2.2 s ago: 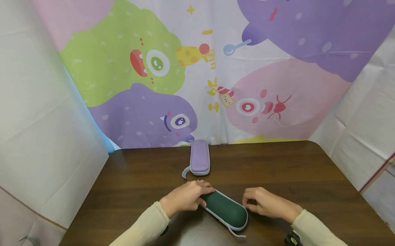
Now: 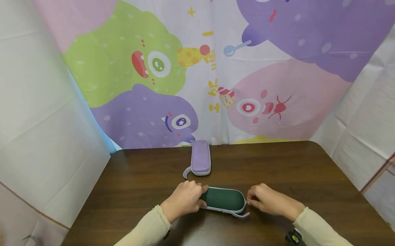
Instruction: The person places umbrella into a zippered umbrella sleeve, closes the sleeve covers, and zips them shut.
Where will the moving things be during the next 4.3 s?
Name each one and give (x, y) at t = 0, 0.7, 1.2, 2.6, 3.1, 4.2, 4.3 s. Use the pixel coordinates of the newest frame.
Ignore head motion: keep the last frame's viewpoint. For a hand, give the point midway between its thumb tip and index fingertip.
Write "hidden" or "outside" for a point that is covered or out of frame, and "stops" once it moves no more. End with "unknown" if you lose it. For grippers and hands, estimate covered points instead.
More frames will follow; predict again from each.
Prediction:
left hand: (205, 193) (205, 193) (205, 194) (200, 187) (191, 188) (198, 187) (199, 187)
right hand: (243, 199) (242, 206) (240, 209) (235, 202) (229, 191) (234, 199) (236, 199)

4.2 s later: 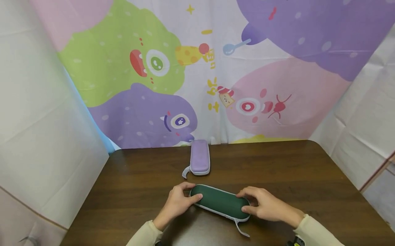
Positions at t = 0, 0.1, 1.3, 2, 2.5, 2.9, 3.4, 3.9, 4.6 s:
dark green zippered umbrella case: (220, 202) (221, 203) (240, 196) (239, 191) (235, 184) (231, 179) (228, 174) (227, 169) (224, 163)
left hand: (197, 187) (198, 187) (226, 178) (228, 172) (224, 169) (223, 165) (221, 161) (220, 158) (218, 153)
right hand: (234, 199) (235, 199) (245, 200) (242, 198) (238, 191) (234, 186) (230, 180) (227, 176) (225, 169)

